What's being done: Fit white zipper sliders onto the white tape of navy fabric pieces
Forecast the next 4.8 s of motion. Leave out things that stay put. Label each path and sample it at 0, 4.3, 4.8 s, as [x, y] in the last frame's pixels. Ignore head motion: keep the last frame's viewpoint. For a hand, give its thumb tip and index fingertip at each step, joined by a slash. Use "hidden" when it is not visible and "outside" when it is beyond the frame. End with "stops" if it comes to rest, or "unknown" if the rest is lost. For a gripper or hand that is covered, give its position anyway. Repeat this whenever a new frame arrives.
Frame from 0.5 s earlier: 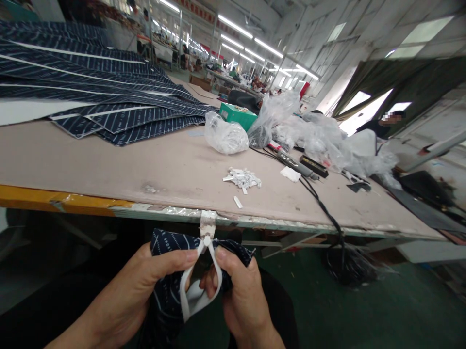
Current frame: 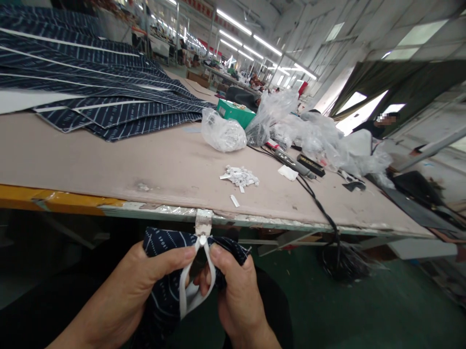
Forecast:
right hand: [211, 243]/[206, 273] [202, 253]/[188, 251] [198, 249]/[189, 238]

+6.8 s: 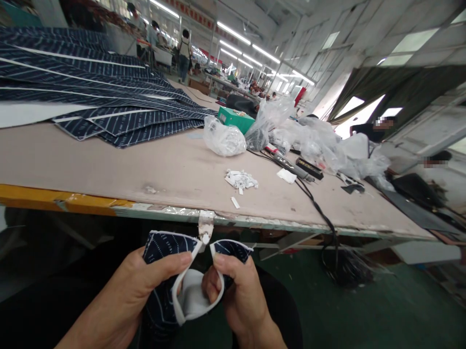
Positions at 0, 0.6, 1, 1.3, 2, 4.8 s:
navy patterned fabric piece with white zipper tape: [173, 286] [175, 284] [180, 280] [185, 276] [197, 268] hidden
left hand: [196, 251]/[195, 262] [202, 250]/[198, 267] stops
right hand: [215, 257]/[220, 283] [211, 252]/[215, 271] [209, 250]/[213, 268] [209, 246]/[212, 269] [211, 259]/[205, 256] unknown

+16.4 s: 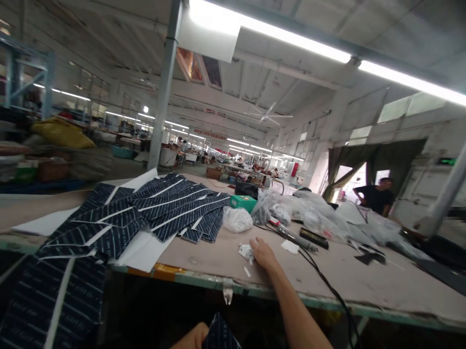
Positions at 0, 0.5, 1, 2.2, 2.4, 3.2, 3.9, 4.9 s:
navy patterned fabric piece with white zipper tape: hidden hidden [223, 337] outside outside outside [223, 338] [216, 333]
right hand: [245, 243]/[248, 237] [230, 259]/[224, 256] [228, 266]/[225, 268] [224, 305]/[227, 307] [221, 304]/[225, 305] [231, 339]/[230, 339] [229, 337]/[230, 333] [236, 310]/[238, 335]

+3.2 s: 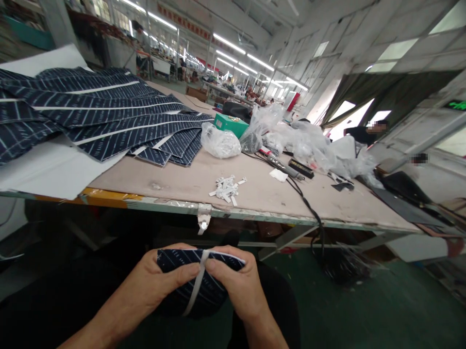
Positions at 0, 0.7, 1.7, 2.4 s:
navy patterned fabric piece with white zipper tape: [197, 281] [193, 263] [182, 263] [184, 260]
left hand: [203, 264]/[201, 264] [200, 250]/[198, 257] [203, 231]/[194, 252] [205, 228]/[197, 249]
right hand: [202, 264]/[202, 260] [200, 263]/[200, 260] [211, 237]/[211, 259] [208, 233]/[205, 254]

